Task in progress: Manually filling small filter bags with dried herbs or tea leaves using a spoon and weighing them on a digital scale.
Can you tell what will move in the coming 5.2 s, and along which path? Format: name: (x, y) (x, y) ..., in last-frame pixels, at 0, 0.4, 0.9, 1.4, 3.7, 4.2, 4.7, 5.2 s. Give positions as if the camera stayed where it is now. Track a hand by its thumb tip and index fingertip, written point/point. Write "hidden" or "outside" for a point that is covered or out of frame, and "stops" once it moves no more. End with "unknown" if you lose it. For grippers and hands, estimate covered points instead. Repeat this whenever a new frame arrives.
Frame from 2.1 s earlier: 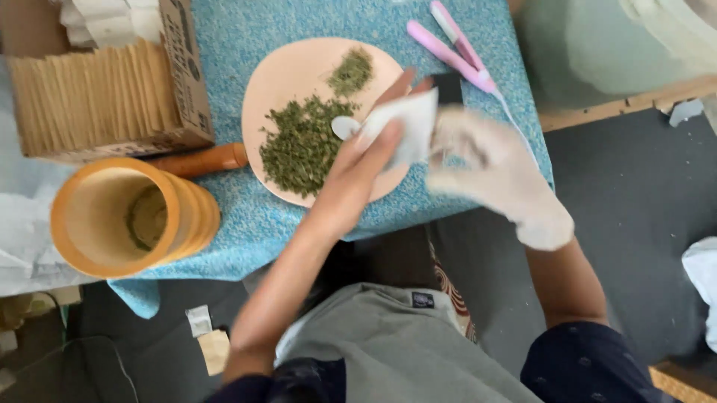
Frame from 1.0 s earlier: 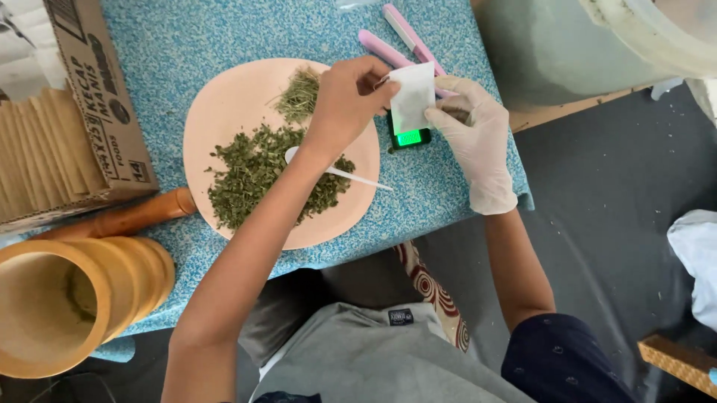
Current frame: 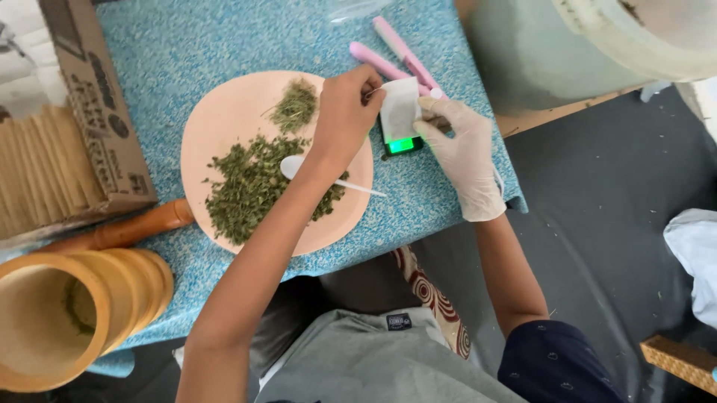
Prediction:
white filter bag: (400, 109) (400, 110) (400, 110) (400, 110) (16, 91) hidden hidden hidden
clear plastic pack of empty filter bags: (356, 7) (356, 7) (356, 7) (356, 7) (356, 7) (356, 7) (356, 7) outside
left hand: (384, 91)/(380, 99) (380, 91)/(372, 81) (380, 135)/(379, 124) (382, 188)/(382, 187) outside unknown
right hand: (417, 124)/(420, 101) (430, 118)/(428, 102) (475, 147)/(465, 143) (446, 146)/(448, 134) (40, 70)/(22, 70) unknown

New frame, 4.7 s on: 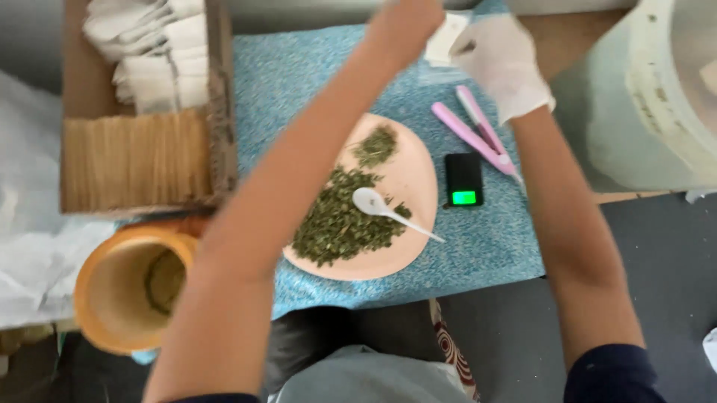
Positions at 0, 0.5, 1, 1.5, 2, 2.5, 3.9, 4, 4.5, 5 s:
white filter bag: hidden hidden hidden hidden hidden (474, 97) (319, 214) (318, 219) (323, 233) (337, 249)
clear plastic pack of empty filter bags: (445, 47) (443, 35) (453, 49) (445, 58) (450, 54) hidden (432, 81) stops
right hand: (466, 57)/(449, 55) (449, 79)/(441, 75) (446, 75)/(452, 94) (439, 79)/(447, 91) (464, 75)/(464, 77) (500, 90)/(497, 84) (356, 223)/(356, 221) (356, 220)/(353, 220) (347, 235)/(344, 235) (355, 255)/(362, 243)

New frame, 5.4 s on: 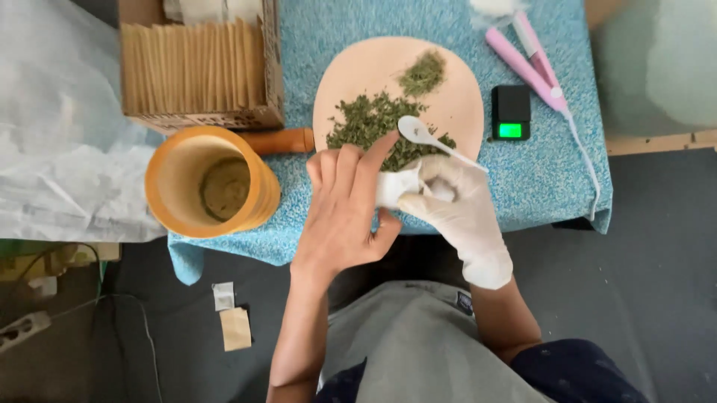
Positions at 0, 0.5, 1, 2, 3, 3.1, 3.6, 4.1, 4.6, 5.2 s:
white filter bag: (393, 187) (386, 173) (401, 191) (403, 194) (425, 185) (427, 190) (429, 182) (426, 183) (423, 179) (408, 170)
left hand: (385, 215)/(392, 133) (389, 194)/(400, 193) (390, 190)/(403, 192) (384, 199)/(406, 155) (422, 179)/(427, 154) (435, 181)/(429, 161) (445, 201)/(447, 146) (440, 193)/(440, 148) (433, 185)/(435, 147) (409, 175)/(413, 146)
right hand: (393, 196)/(403, 172) (417, 188)/(411, 191) (398, 195)/(404, 193) (428, 173)/(412, 142) (411, 178)/(424, 136) (414, 173)/(416, 141) (426, 167)/(427, 119) (426, 174)/(415, 152) (406, 185)/(412, 140) (437, 174)/(414, 173)

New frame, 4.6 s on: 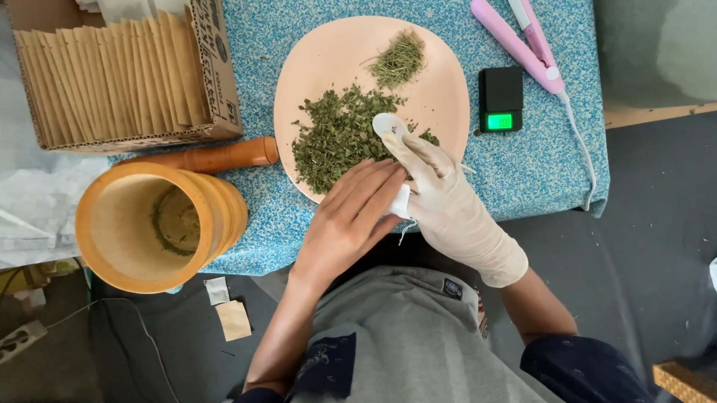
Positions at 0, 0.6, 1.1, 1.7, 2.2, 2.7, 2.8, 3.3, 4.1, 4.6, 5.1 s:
white filter bag: (399, 201) (381, 192) (358, 185) (352, 179) (359, 166) (365, 162) (365, 162) (371, 163) (331, 159) (337, 153) (347, 152)
white plastic spoon: (391, 127) (391, 127) (408, 139) (451, 139) (438, 126) (429, 123) (427, 127) (424, 131) (426, 131) (418, 126) (415, 117)
left hand: (410, 209)/(409, 172) (383, 196)/(384, 167) (363, 200)/(352, 153) (359, 193)/(342, 148) (369, 180)/(352, 133) (378, 174)/(361, 123) (379, 175)/(361, 124) (387, 176)/(367, 125) (341, 176)/(322, 128) (347, 175)/(328, 124) (360, 167)/(343, 119)
right hand: (382, 202)/(385, 154) (414, 194)/(388, 196) (435, 144)/(443, 144) (491, 123)/(476, 132) (470, 121)/(458, 114) (474, 111)/(455, 106) (471, 112)/(452, 108) (508, 93)/(491, 131) (455, 127)/(454, 128) (441, 121)/(441, 128) (463, 108)/(445, 102)

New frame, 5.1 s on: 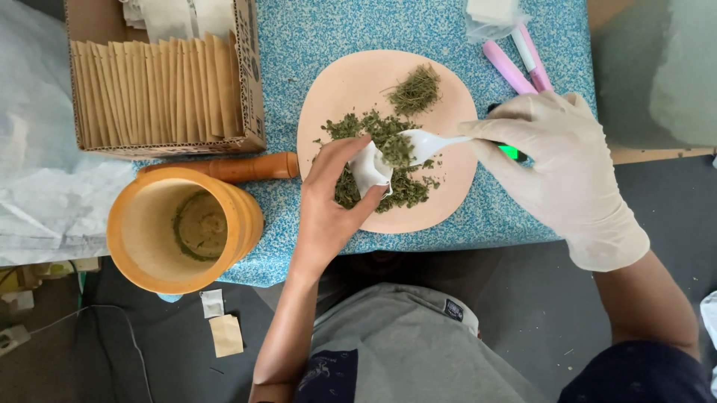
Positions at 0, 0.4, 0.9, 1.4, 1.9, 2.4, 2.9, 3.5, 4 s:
white filter bag: (370, 170) (369, 170) (377, 166) (366, 155) (284, 134) (337, 16) (555, 79) (519, 109) (515, 112)
left hand: (380, 184)/(369, 140) (384, 182)/(370, 137) (386, 176)/(370, 133) (372, 154)/(376, 111) (286, 178)/(255, 132) (321, 5)/(262, 27) (542, 63)/(545, 52) (494, 95)/(502, 90) (482, 71)/(493, 72)
right hand: (478, 137)/(462, 130) (465, 135)/(452, 132) (467, 131)/(477, 148) (446, 178)/(462, 149) (313, 173)/(312, 143) (394, 7)/(391, 5) (548, 105)/(547, 89) (536, 123)/(542, 101) (565, 128)/(564, 118)

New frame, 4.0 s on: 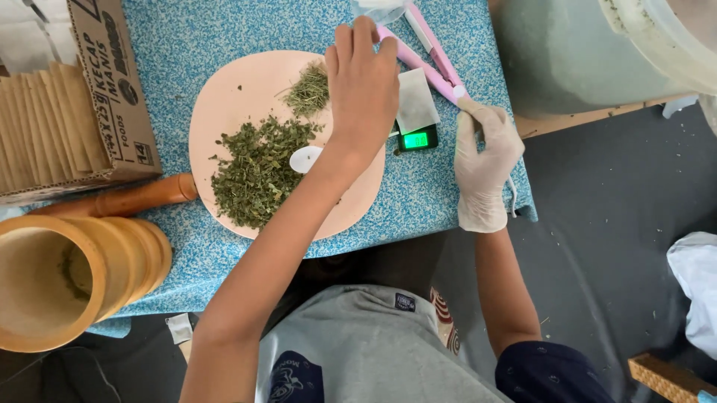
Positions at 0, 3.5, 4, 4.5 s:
clear plastic pack of empty filter bags: (379, 8) (379, 8) (379, 8) outside
right hand: (465, 110)/(462, 100) outside (384, 28)/(382, 12) (388, 4)/(383, 19)

